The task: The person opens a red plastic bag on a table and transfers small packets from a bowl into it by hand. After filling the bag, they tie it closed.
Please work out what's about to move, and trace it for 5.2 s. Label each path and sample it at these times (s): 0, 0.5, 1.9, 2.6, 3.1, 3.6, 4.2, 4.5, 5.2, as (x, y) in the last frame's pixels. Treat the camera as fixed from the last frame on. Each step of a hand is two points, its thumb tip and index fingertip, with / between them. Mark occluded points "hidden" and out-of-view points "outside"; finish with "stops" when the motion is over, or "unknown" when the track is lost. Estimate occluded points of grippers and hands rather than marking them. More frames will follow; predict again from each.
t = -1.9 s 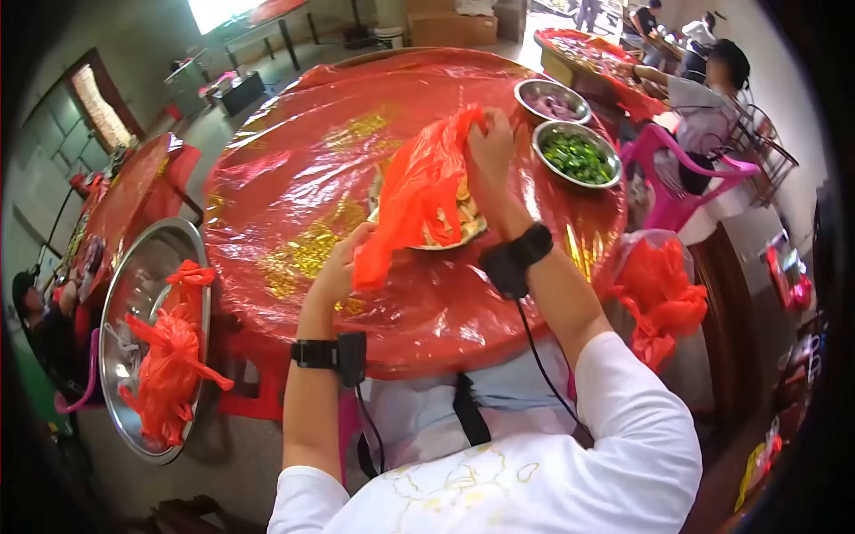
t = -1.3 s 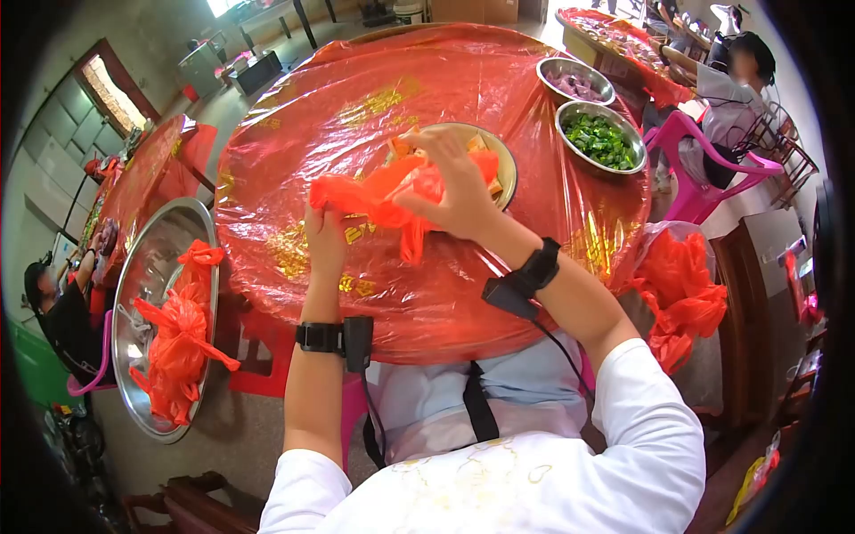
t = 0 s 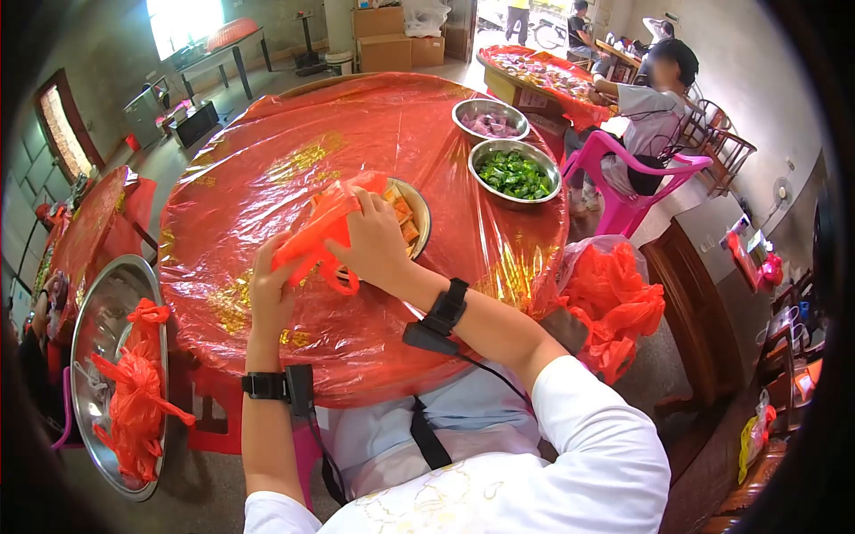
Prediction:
red plastic bag: (325, 230) (312, 225) (310, 253) (337, 278) (347, 311) (347, 317) (351, 319) (355, 318) (356, 327)
left hand: (286, 277)/(300, 256) (282, 264)/(266, 246) (292, 276)/(280, 269) (288, 331)/(289, 296) (316, 344)/(321, 316) (320, 323)/(300, 316) (315, 338)/(312, 297) (325, 335)/(317, 295) (327, 363)/(338, 297)
right hand: (331, 236)/(345, 216) (358, 227)/(354, 218) (340, 239)/(345, 231) (381, 234)/(352, 222) (375, 311)/(381, 305) (385, 324)/(377, 316) (407, 323)/(404, 321) (374, 301)/(381, 292) (404, 318)/(398, 311)

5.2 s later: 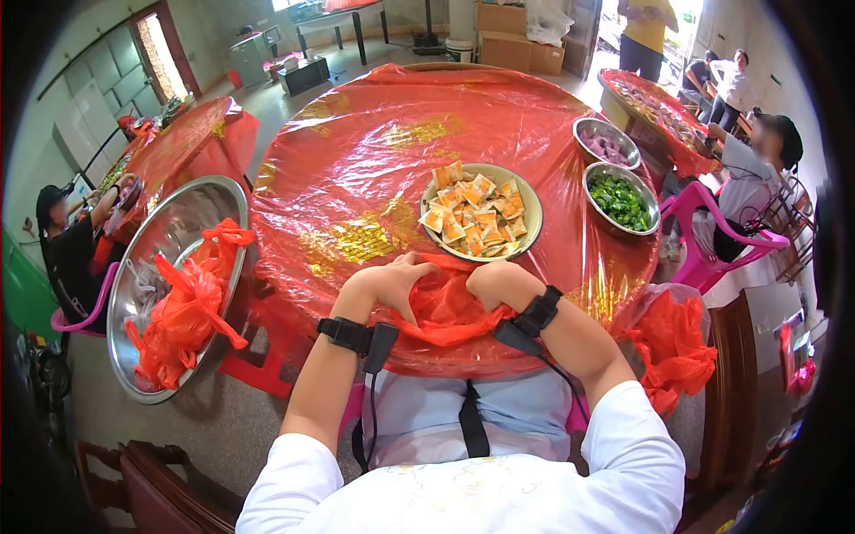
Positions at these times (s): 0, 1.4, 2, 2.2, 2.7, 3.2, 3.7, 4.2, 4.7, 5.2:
small orange and white packet: hidden hidden hidden hidden (482, 223) (465, 268) (470, 281) (474, 293) stops
left hand: (408, 328)/(437, 269) (421, 314)/(422, 297) (422, 319)/(432, 288) (433, 309)/(436, 273) (431, 309)/(437, 259) (417, 317)/(441, 266) stops
right hand: (492, 306)/(488, 298) (484, 339)/(473, 307) (464, 222)/(465, 200) (470, 238)/(469, 219) (488, 233)/(479, 211) (465, 279)/(445, 265) (469, 302)/(453, 296) (492, 237)/(482, 202) (508, 213)/(496, 196) (506, 225)/(500, 215)

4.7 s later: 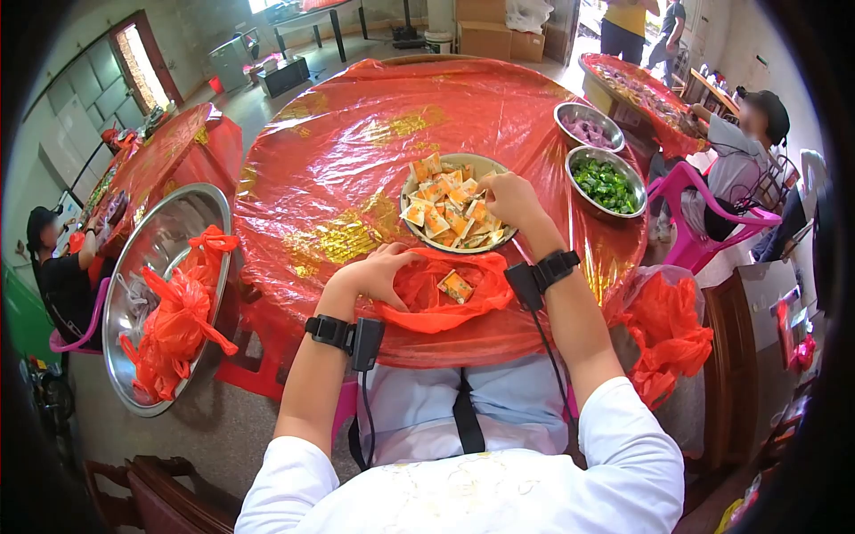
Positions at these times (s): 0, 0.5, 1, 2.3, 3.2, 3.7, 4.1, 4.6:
small orange and white packet: (484, 203) (479, 206) (443, 302) (448, 302) hidden hidden hidden hidden
small orange and white packet: hidden hidden hidden (459, 217) (438, 300) stops
right hand: (489, 202)/(476, 186) (488, 214)/(481, 205) (450, 298)/(445, 293) (466, 228)/(463, 205) (449, 296)/(439, 286) (453, 300)/(447, 283) (448, 211)/(451, 186) (470, 227)/(458, 211)

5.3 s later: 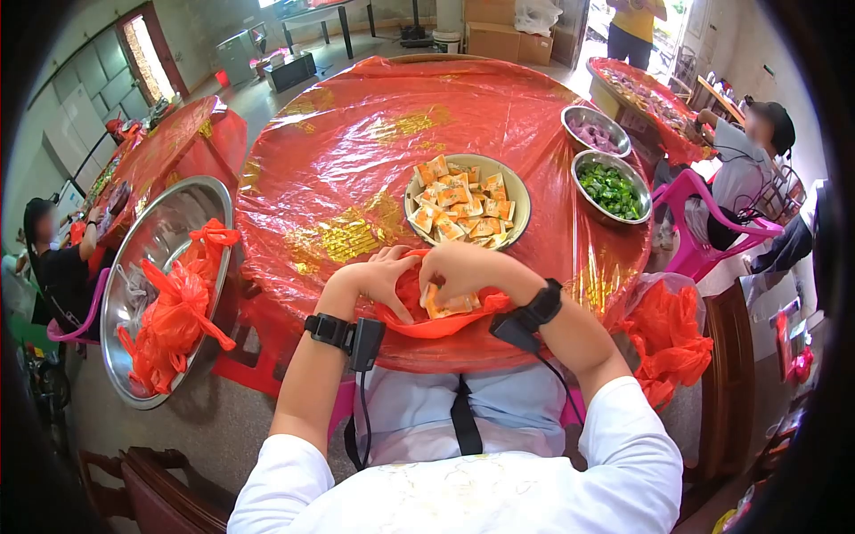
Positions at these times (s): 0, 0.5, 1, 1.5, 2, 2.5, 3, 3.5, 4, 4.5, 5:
small orange and white packet: hidden hidden hidden (483, 212) (484, 203) (476, 197) (433, 302) (427, 302) (427, 302) (427, 302) hidden
small orange and white packet: hidden hidden hidden hidden hidden hidden hidden hidden hidden (479, 199) (450, 291)
right hand: (439, 299)/(427, 289) (448, 313)/(437, 299) (478, 231)/(479, 207) (494, 223)/(483, 207) (477, 221)/(481, 198) (458, 203)/(463, 194) (451, 307)/(424, 305) (443, 267)/(424, 256) (472, 231)/(461, 197) (484, 206)/(475, 186) (447, 294)/(417, 272)

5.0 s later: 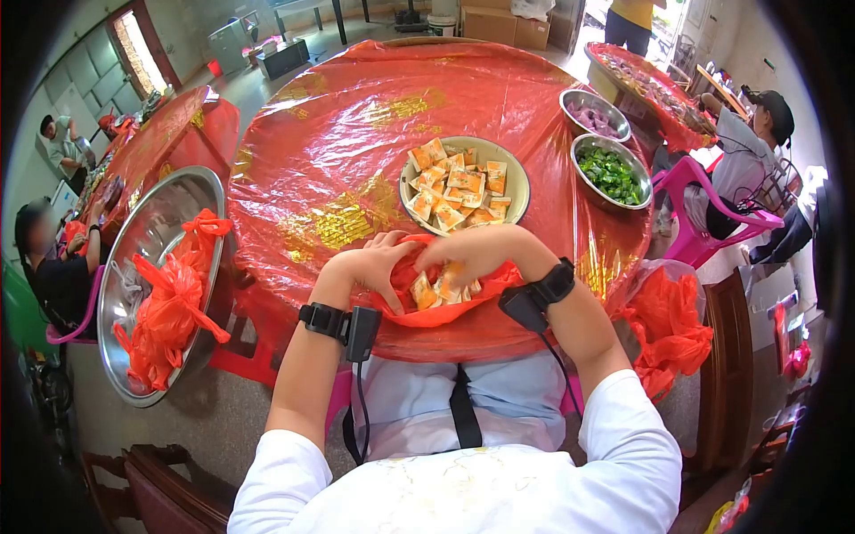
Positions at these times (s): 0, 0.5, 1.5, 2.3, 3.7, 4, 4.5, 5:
small orange and white packet: hidden hidden (475, 182) (431, 281) (435, 274) (435, 274) (435, 274) hidden
small orange and white packet: hidden hidden hidden hidden (474, 186) (439, 247) (456, 290) hidden
left hand: (393, 316)/(419, 241) (392, 316)/(418, 241) (393, 315)/(419, 241) (393, 316)/(421, 240) (396, 316)/(419, 241) (394, 316)/(419, 242) (402, 294)/(417, 238) (444, 213)/(425, 190)
right hand: (444, 280)/(413, 258) (454, 281)/(422, 275) (483, 183)/(466, 170) (451, 280)/(425, 285) (482, 180)/(473, 176) (448, 224)/(439, 217) (504, 176)/(510, 172) (503, 172)/(520, 168)

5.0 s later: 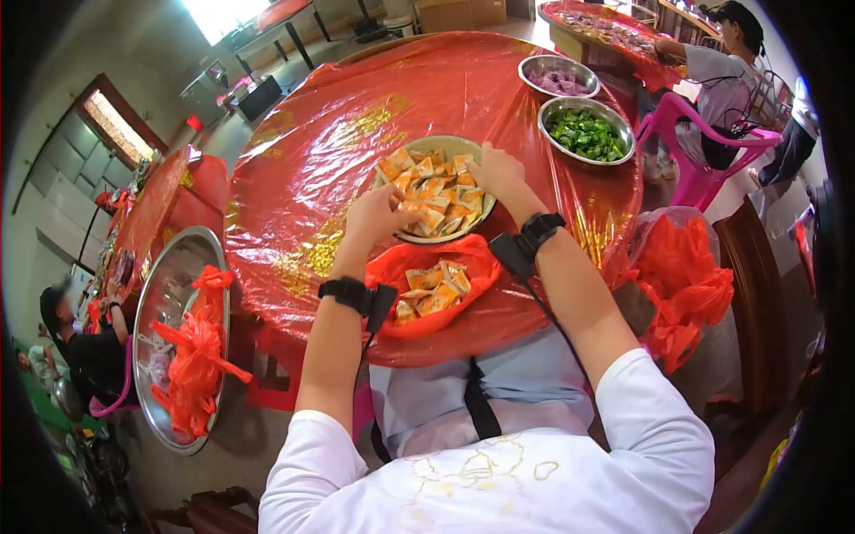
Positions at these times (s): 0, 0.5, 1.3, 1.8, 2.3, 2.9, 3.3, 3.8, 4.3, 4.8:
small orange and white packet: (413, 211) (417, 241) (438, 289) (438, 289) (438, 289) hidden hidden hidden hidden hidden
small orange and white packet: hidden hidden hidden (424, 226) (430, 228) (419, 276) (414, 280) hidden hidden hidden
small orange and white packet: hidden hidden hidden hidden hidden hidden (405, 173) (412, 175) (438, 237) (451, 268)
left hand: (418, 220)/(396, 201) (417, 253)/(419, 220) (427, 244)/(424, 208) (430, 243)/(425, 229) (438, 238)/(438, 222) (430, 292)/(432, 259) (414, 191)/(407, 163) (414, 197)/(407, 178) (426, 257)/(441, 234) (450, 325)/(461, 280)

